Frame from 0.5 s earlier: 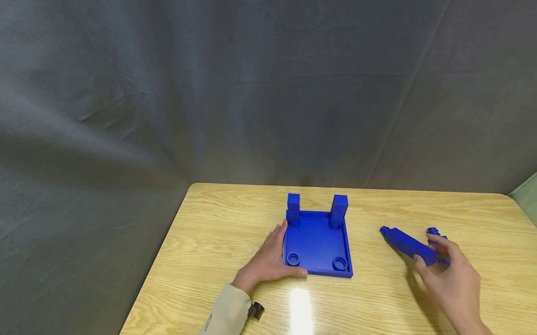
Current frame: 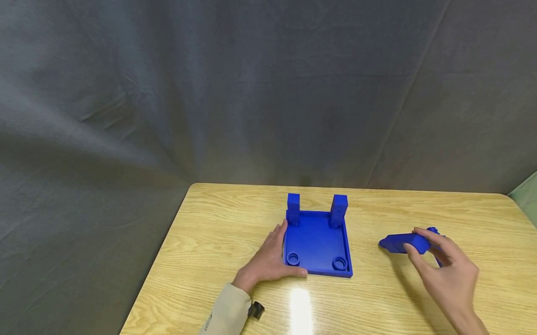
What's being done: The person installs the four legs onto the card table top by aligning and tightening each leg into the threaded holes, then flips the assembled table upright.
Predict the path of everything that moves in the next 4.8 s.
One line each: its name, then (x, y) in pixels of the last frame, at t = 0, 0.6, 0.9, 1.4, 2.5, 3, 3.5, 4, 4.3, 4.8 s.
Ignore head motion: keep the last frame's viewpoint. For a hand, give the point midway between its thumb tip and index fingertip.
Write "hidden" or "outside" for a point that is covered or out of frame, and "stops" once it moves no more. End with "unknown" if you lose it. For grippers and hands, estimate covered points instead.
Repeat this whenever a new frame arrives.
blue threaded table leg: (404, 244) (387, 238) (357, 240) (316, 242) (294, 248) (292, 248) (292, 248) (287, 248) (289, 249) (293, 248)
right hand: (418, 240) (397, 229) (366, 230) (319, 231) (295, 239) (298, 237) (300, 235) (296, 238) stops

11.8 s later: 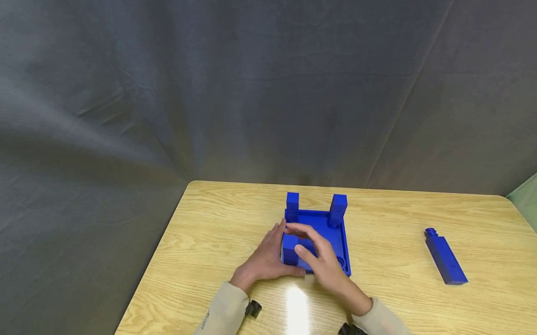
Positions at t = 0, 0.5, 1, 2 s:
right hand: (296, 235) (293, 240) (294, 243) (314, 233)

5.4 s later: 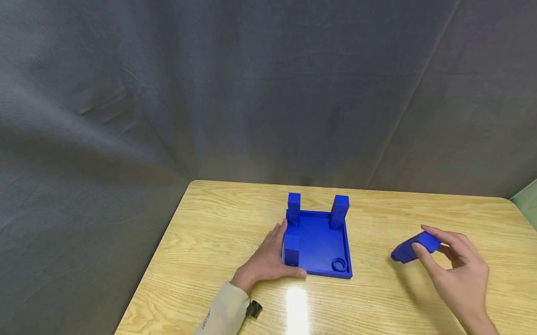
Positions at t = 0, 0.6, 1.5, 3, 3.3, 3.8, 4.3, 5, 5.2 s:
blue threaded table leg: (415, 248) (370, 246) (345, 254) stops
right hand: (427, 239) (378, 237) (347, 247) (354, 239) (353, 242) (354, 245) (353, 241) (351, 247) (353, 239)

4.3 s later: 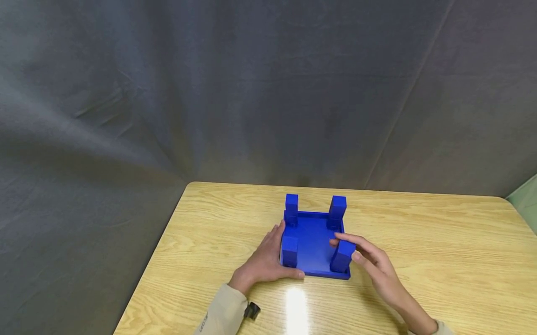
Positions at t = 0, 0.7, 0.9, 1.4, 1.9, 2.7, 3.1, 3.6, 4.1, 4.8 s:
right hand: (351, 242) (349, 248) (350, 240) (349, 246) (349, 249) (350, 249) (349, 252) (349, 251) (371, 238) (351, 260)

